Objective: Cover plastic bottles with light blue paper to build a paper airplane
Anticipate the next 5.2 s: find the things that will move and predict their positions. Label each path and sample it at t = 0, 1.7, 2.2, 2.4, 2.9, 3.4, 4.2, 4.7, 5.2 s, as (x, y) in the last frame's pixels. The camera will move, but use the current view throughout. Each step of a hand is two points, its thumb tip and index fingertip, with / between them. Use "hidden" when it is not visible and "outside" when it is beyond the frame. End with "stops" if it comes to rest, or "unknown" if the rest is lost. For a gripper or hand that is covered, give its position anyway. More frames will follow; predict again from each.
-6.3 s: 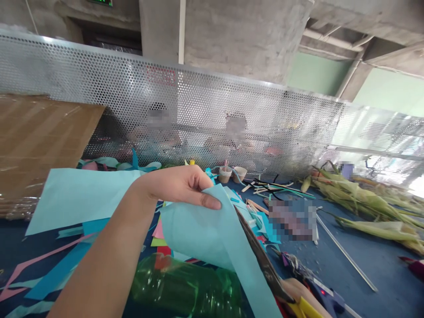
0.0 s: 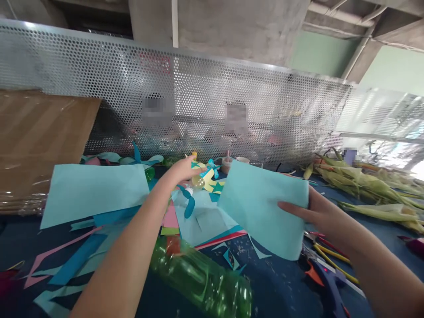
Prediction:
light blue paper sheet: (265, 208) (261, 199) (232, 226) (235, 234) (249, 260) (255, 278) (237, 278) (231, 285) (221, 278)
green plastic bottle: (202, 278) hidden (181, 232) (181, 232) (181, 232) (204, 226) (200, 211) hidden hidden
right hand: (276, 196)/(277, 179) (281, 198)/(276, 188) (255, 208)/(266, 180) (260, 203)/(265, 182) (273, 204)/(265, 188) (256, 201)/(240, 194) (237, 212)/(238, 200) (235, 204)/(242, 199) (246, 220)/(241, 213)

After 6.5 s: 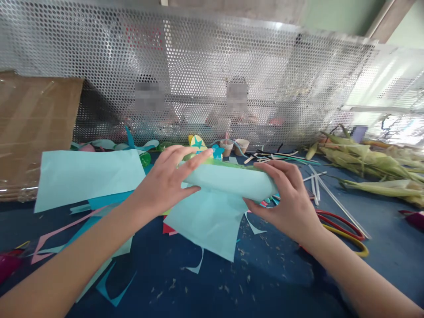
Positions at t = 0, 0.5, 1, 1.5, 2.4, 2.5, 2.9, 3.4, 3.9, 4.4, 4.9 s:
light blue paper sheet: (215, 203) (224, 181) (221, 201) (221, 203) (218, 202) (219, 202) (220, 198) (219, 209) (227, 211) (228, 213) (226, 209)
green plastic bottle: (222, 164) (220, 190) (217, 209) (219, 199) (211, 196) (212, 196) (214, 200) (215, 200) (227, 226) (232, 236) (231, 237)
left hand: (198, 180)/(210, 153) (190, 190)/(213, 171) (205, 226)/(210, 192) (203, 208)/(210, 196) (209, 209)/(201, 195) (208, 208)/(200, 194) (202, 204)/(196, 193) (198, 220)/(199, 197) (198, 234)/(211, 215) (199, 244)/(216, 213) (199, 245)/(207, 222)
right hand: (252, 191)/(253, 166) (263, 198)/(245, 185) (246, 226)/(247, 216) (240, 213)/(253, 213) (240, 203)/(238, 194) (240, 201)/(238, 192) (248, 214)/(246, 207) (251, 224)/(248, 207) (256, 238)/(249, 216) (263, 246)/(254, 231) (258, 235)/(247, 223)

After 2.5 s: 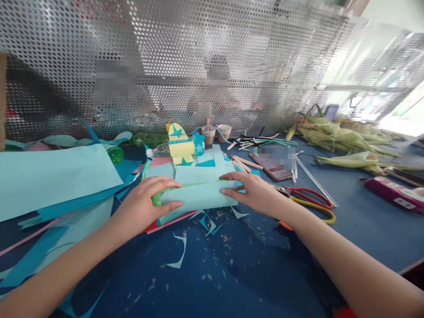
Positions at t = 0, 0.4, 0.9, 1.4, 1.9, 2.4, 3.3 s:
light blue paper sheet: (199, 194) (200, 190) (199, 201) (208, 202) (208, 204) (206, 201) (205, 200)
green plastic bottle: (191, 189) (193, 193) (194, 194) (208, 218) (213, 228) (212, 229) (203, 208)
left hand: (186, 203)/(179, 189) (179, 200)/(174, 188) (178, 216)/(179, 191) (179, 230)/(192, 209) (181, 241)/(197, 206) (179, 243)/(188, 217) (183, 219)/(183, 201)
right hand: (221, 191)/(220, 182) (229, 203)/(227, 196) (232, 213)/(229, 195) (236, 226)/(230, 205) (242, 234)/(236, 219) (238, 224)/(228, 212) (236, 227)/(227, 203)

